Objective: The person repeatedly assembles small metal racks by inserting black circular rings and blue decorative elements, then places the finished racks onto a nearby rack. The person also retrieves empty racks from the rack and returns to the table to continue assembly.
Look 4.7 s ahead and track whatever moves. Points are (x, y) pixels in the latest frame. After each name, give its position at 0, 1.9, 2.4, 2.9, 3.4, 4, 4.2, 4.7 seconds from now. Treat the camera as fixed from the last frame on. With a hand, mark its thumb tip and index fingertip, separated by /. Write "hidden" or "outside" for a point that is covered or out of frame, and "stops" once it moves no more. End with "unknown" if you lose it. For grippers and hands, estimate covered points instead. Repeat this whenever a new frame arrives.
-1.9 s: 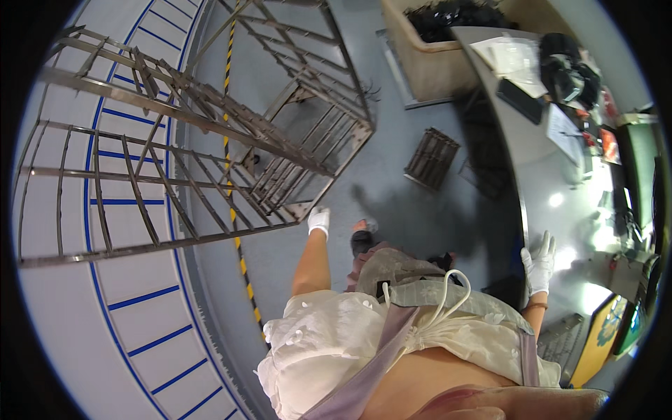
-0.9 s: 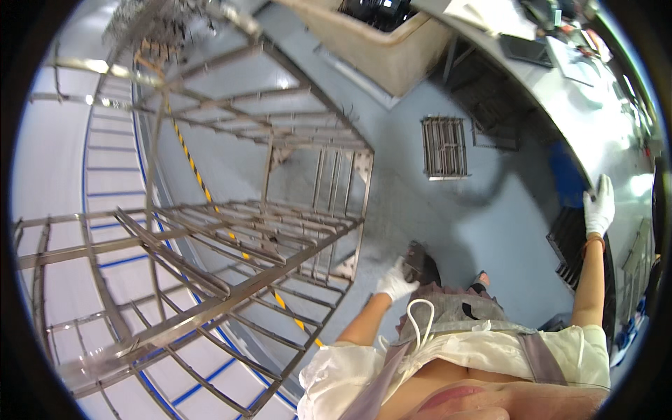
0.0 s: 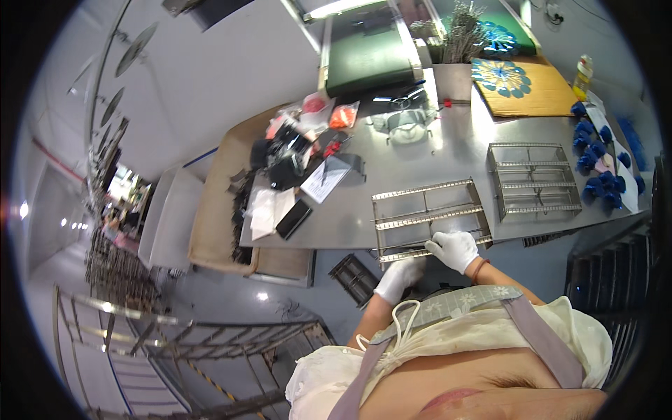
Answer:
slotted metal rack: (430, 218) (422, 191) stops
black plastic ring sprue: (405, 125) (298, 167) (339, 177) (311, 170) (316, 179) (202, 183) (215, 186) hidden
curved tinted lens: hidden (318, 158) (376, 149) (403, 163) (394, 165) stops
curved tinted lens: hidden (264, 192) (299, 158) (282, 158) (305, 147) (415, 138) (413, 161) (406, 161)
curved tinted lens: (346, 168) (346, 168) (346, 168) (346, 168) (346, 168) (346, 168) (346, 168) (341, 147)
left hand: (412, 259)/(416, 254) (302, 166)/(276, 157) (345, 175)/(326, 151) (322, 177)/(306, 161) (316, 178)/(318, 168) (240, 198)/(244, 179) (302, 173)/(310, 171) (328, 145)/(328, 139)
right hand: (426, 245)/(438, 246) (400, 185)/(400, 184) (369, 168)/(383, 130) (411, 182)/(414, 183) (393, 180)/(409, 158) (422, 159)/(424, 163) (422, 173)/(423, 188) (400, 158)/(413, 128)

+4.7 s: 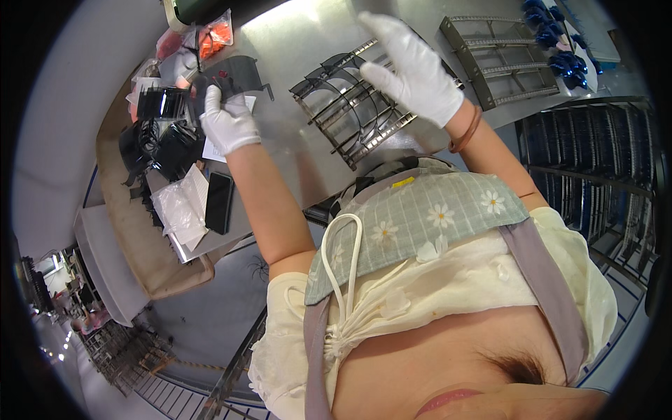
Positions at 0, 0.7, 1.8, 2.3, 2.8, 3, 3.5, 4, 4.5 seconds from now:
black plastic ring sprue: hidden hidden (250, 138) (374, 138) (85, 278) hidden hidden hidden hidden
curved tinted lens: (231, 80) (400, 12) (371, 54) stops
curved tinted lens: hidden hidden (242, 72) (380, 49) outside outside stops
left hand: (212, 88)/(207, 79) (308, 96)/outside (279, 129)/(224, 98) (388, 139)/(368, 75) (132, 277)/(117, 227) (164, 146)/(171, 124) outside outside (286, 2)/outside
right hand: (364, 68)/(368, 12) (367, 4)/outside (363, 54)/(370, 19) (372, 90)/(357, 14) outside (370, 7)/outside (403, 58)/(387, 36) (397, 54)/(384, 34) (387, 3)/outside

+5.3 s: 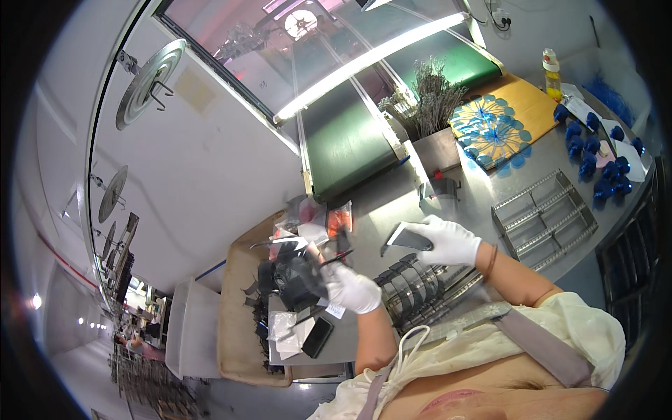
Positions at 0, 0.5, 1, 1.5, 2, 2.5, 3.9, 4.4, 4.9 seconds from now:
black plastic ring sprue: (317, 265) (306, 277) (316, 287) (326, 284) (384, 275) (397, 287) (370, 289) (371, 291) (379, 293)
curved tinted lens: (407, 239) (436, 245) (434, 244) (431, 251) hidden hidden (432, 253) stops
curved tinted lens: (297, 281) (280, 306) (285, 310) (290, 304) (393, 235) hidden (443, 238) (440, 238) (437, 243)
curved tinted lens: (302, 220) (318, 232) (324, 242) (332, 244) (333, 281) (365, 263) (353, 245) (360, 247) (368, 248)
left hand: (335, 263)/(309, 255) (314, 280)/(285, 277) (327, 284)/(291, 282) (336, 278)/(301, 275) (397, 277)/(371, 253) (409, 297)/(408, 272) (373, 295)/(355, 269) (373, 298)/(356, 272) (380, 298)/(368, 271)
right hand: (421, 255)/(410, 227) (453, 261)/(448, 257) (448, 258)/(447, 253) (439, 272)/(447, 250) (414, 263)/(417, 219) (424, 283)/(407, 249) (458, 250)/(456, 251) (455, 251)/(454, 246) (447, 261)/(455, 243)

